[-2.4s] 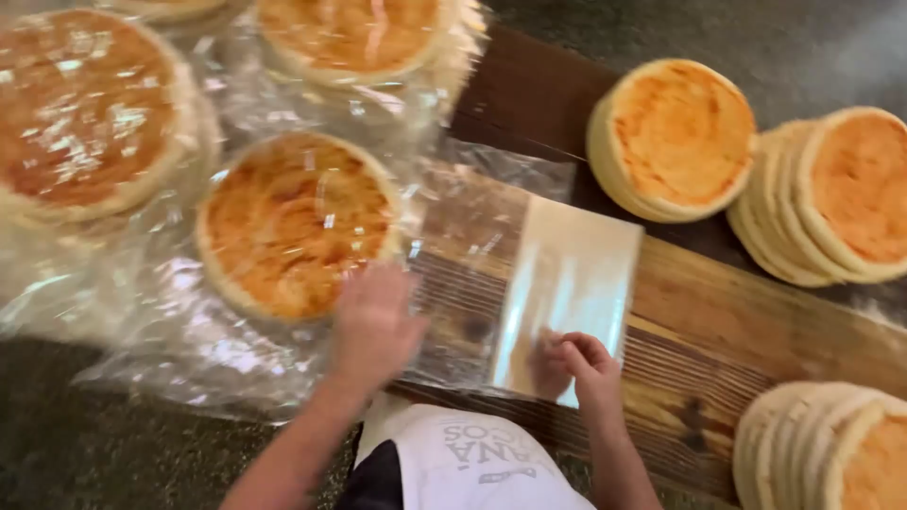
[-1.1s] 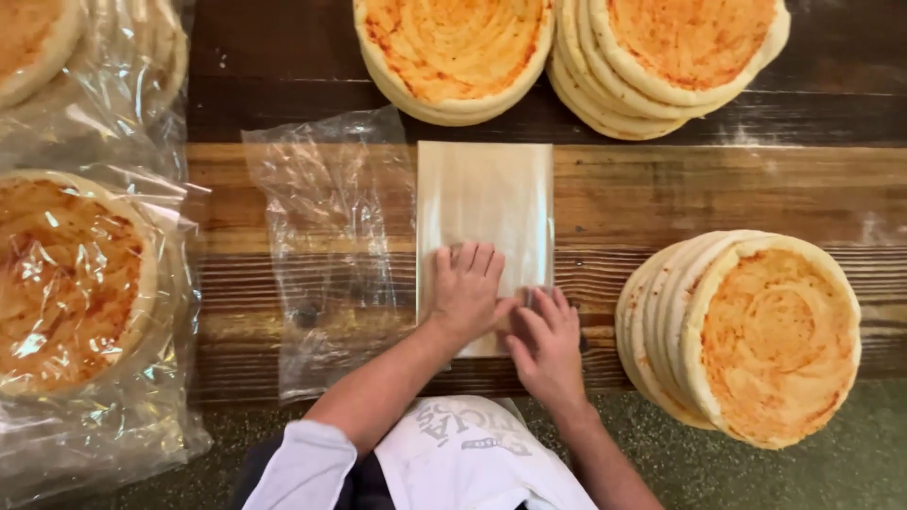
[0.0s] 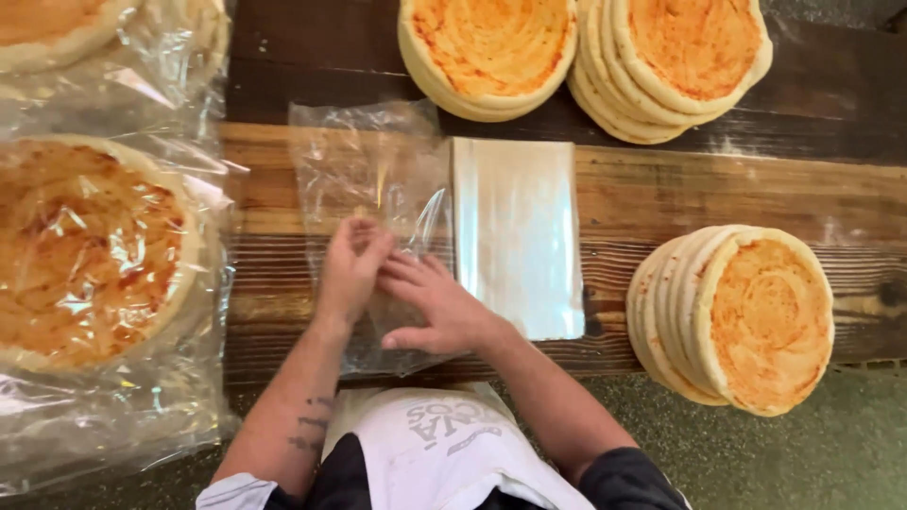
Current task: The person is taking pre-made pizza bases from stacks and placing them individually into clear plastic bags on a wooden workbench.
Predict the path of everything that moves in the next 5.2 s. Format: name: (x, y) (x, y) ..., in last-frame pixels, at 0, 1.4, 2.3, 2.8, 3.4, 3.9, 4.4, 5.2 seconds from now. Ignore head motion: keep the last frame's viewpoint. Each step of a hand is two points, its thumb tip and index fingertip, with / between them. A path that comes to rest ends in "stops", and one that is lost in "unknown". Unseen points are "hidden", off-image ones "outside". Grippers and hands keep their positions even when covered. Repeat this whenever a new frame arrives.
sauced pizza base: (492, 34) (492, 34) (492, 34) (495, 10) (475, 317) (422, 305) (406, 291) (40, 255)
clear plastic bag: (414, 248) (423, 203) (380, 232) (361, 224) (355, 159) (382, 191) (398, 261) (132, 280)
left hand: (394, 241)/(375, 227) (438, 163)/(436, 169) (365, 241)/(358, 237) (367, 249)/(364, 250) (379, 228)/(385, 231) (361, 257)/(354, 249) (333, 395)/(328, 398) outside
right hand: (373, 355)/(357, 275) (514, 281)/(516, 278) (530, 68)/(552, 33) outside (541, 314)/(544, 309) (458, 240)/(486, 199) (519, 347)/(527, 343) (241, 331)/(249, 348)

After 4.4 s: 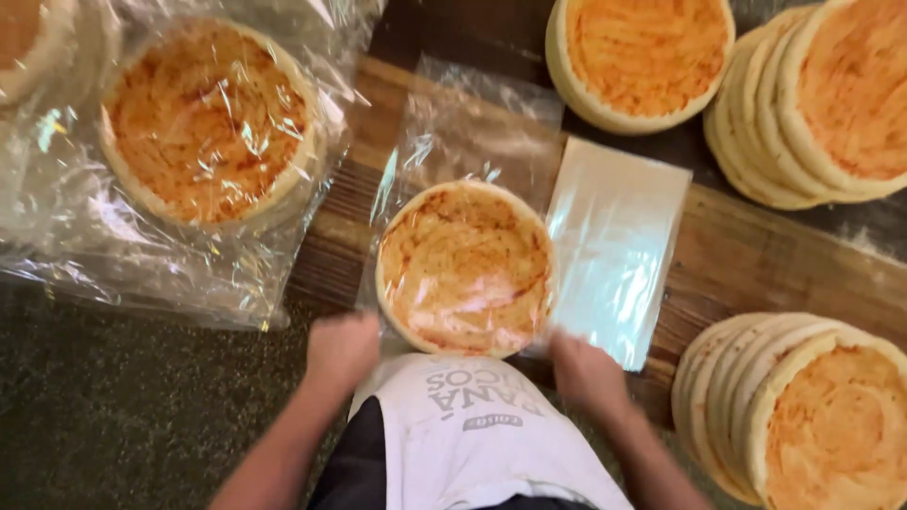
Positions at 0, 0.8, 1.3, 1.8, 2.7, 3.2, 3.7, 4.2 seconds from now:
sauced pizza base: (465, 269) (178, 125) (225, 124) (205, 125) stops
clear plastic bag: (465, 241) (215, 175) (228, 173) (196, 164) stops
crinkled clear plastic bag: (479, 142) (479, 142) (479, 142) (475, 122) (452, 162) (443, 149) (453, 149) (453, 149)
left hand: (370, 336)/(364, 337) outside (245, 231)/(211, 175) (489, 214)/(500, 169) (402, 272)/(400, 228) (429, 252)/(428, 203) (614, 314)/(618, 274) (624, 281)/(612, 270)
right hand: (553, 361)/(563, 361) (333, 241)/(333, 258) (569, 188)/(639, 151) (566, 291)/(598, 257) (478, 208)/(477, 166) (503, 125)/(507, 82) (602, 349)/(625, 330) (576, 305)/(614, 279)

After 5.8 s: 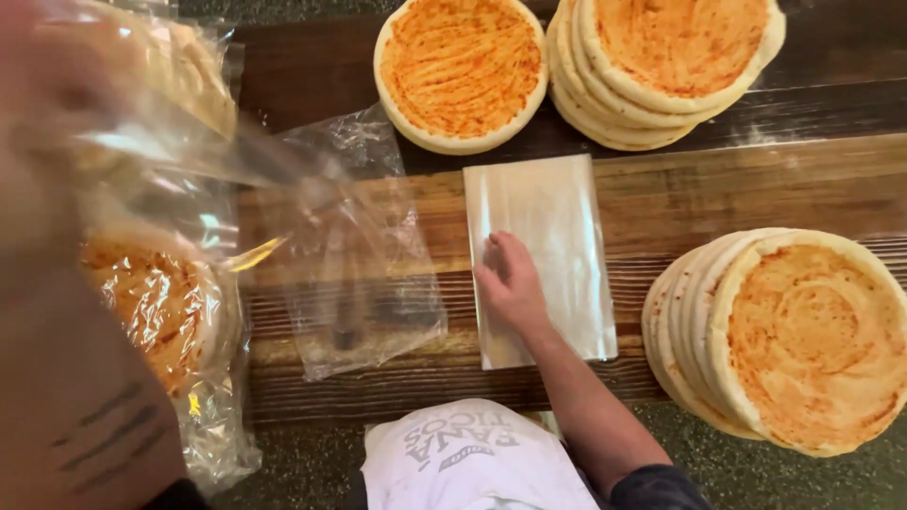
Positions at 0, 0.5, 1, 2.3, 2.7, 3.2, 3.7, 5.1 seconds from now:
sauced pizza base: (462, 65) (462, 65) (462, 65) (462, 65) (467, 62) (479, 60) (424, 348) (411, 337)
clear plastic bag: (241, 170) (401, 211) (396, 245) (380, 252) (384, 262) (379, 241) (366, 213) (391, 258)
left hand: (119, 93)/(124, 94) (486, 297)/(484, 295) (409, 245)/(408, 257) (351, 304)/(355, 301) (365, 329)/(367, 307) (375, 289)/(372, 293) (376, 265)/(381, 278) (324, 384)/(320, 388)
right hand: (479, 269)/(490, 239) (491, 276)/(495, 282) (504, 299)/(503, 315) (496, 94)/(512, 57) (496, 30)/outside (552, 98)/(572, 31) (486, 384)/(500, 370) (482, 295)/(493, 291)

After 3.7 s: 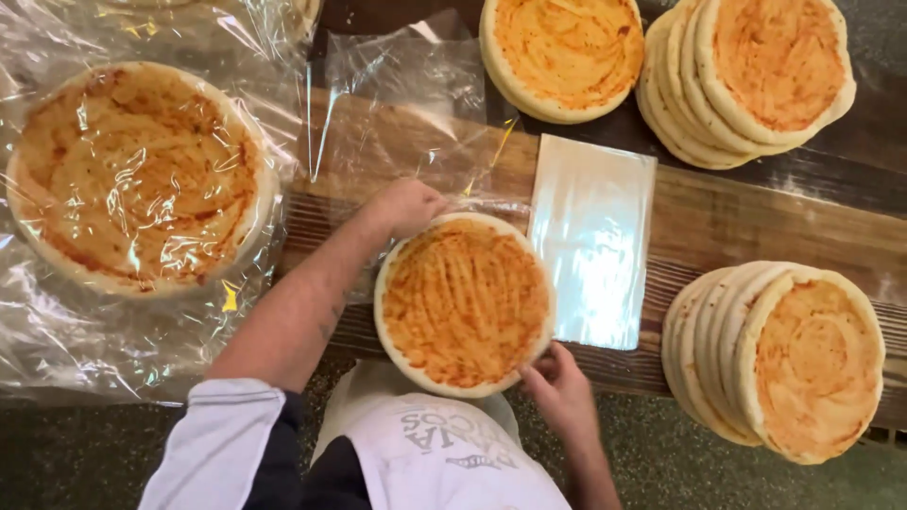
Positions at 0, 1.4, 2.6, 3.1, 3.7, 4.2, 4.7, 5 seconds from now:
sauced pizza base: (465, 303) (440, 292) (50, 97) (165, 163) (126, 172) stops
clear plastic bag: (418, 156) (425, 211) (201, 168) (186, 216) (125, 219) stops
clear plastic bag: hidden hidden hidden hidden (601, 234) (582, 233) (587, 231) (525, 203)
left hand: (447, 206)/(443, 221) (352, 316)/(348, 319) outside (224, 281)/(184, 221) (577, 310)/(573, 279) (601, 289)/(596, 284) (600, 266)/(585, 245) (525, 207)/(526, 197)
right hand: (531, 348)/(540, 340) (528, 266)/(537, 265) (453, 341)/(425, 351) (281, 266)/(277, 234) (591, 329)/(598, 355) (624, 339)/(644, 326) (538, 321)/(532, 305) (562, 290)/(587, 261)

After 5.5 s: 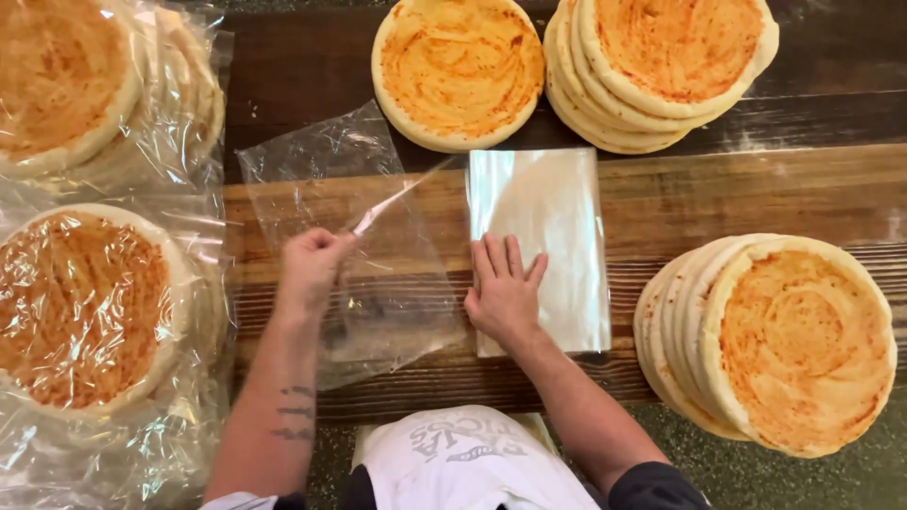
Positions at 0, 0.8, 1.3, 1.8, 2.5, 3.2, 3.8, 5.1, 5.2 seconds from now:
sauced pizza base: (459, 65) (459, 65) (459, 65) (459, 65) (454, 55) (587, 125) (387, 348) (107, 311) outside
clear plastic bag: (383, 241) (465, 250) (350, 276) (338, 292) (339, 222) (330, 220) (318, 220) (161, 207) outside
left hand: (350, 238)/(341, 251) (466, 236)/(467, 244) (428, 327)/(419, 306) (285, 307)/(283, 304) (328, 319)/(333, 279) (361, 266)/(360, 270) (341, 298)/(347, 293) outside outside
right hand: (473, 293)/(474, 245) (537, 268)/(535, 293) (455, 300)/(457, 296) (467, 313)/(472, 308) (495, 38)/outside (703, 201)/(716, 161) (449, 286)/(483, 241) (400, 70)/(392, 49) (397, 93)/(399, 60)

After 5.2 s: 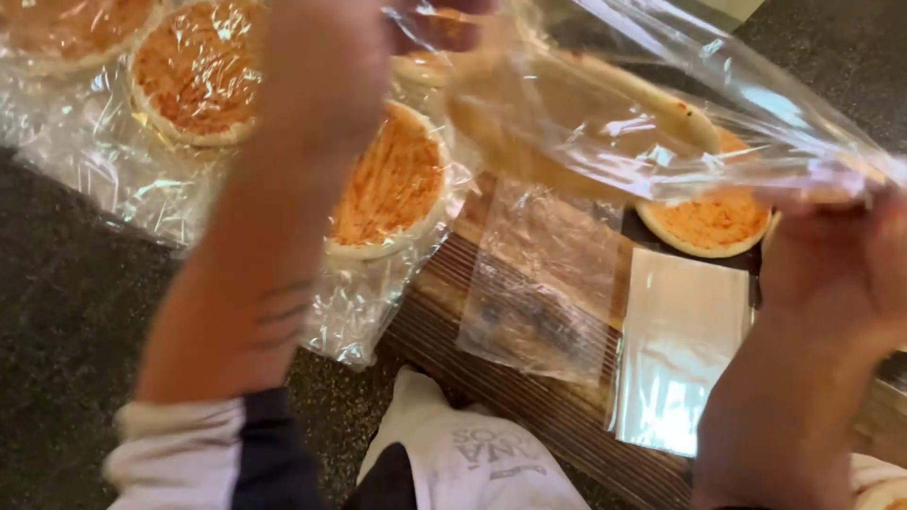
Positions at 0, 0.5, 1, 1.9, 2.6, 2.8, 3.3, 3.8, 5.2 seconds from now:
sauced pizza base: (581, 125) (358, 164) (365, 139) (605, 186) stops
clear plastic bag: (631, 113) (361, 212) (342, 186) (403, 199) stops
clear plastic bag: hidden hidden hidden (604, 333) (509, 250) (597, 186) (586, 260) (608, 279) (544, 262)
stack of flat plastic bags: (680, 351) (680, 351) (679, 349) (712, 353) stops
left hand: outside (307, 277)/(303, 230) (368, 257)/(361, 211) (581, 318)/(579, 302) (464, 141)/(440, 161) (667, 85)/(653, 103) (625, 414)/(614, 386) (588, 361)/(588, 341) (543, 344)/(562, 322)
right hand: (881, 200)/(879, 182) (446, 217)/(453, 213) (613, 357)/(633, 347) (585, 400)/(583, 395) (635, 337)/(653, 324) (681, 335)/(691, 321) (647, 355)/(643, 357) (667, 363)/(663, 366) (579, 355)/(588, 349)

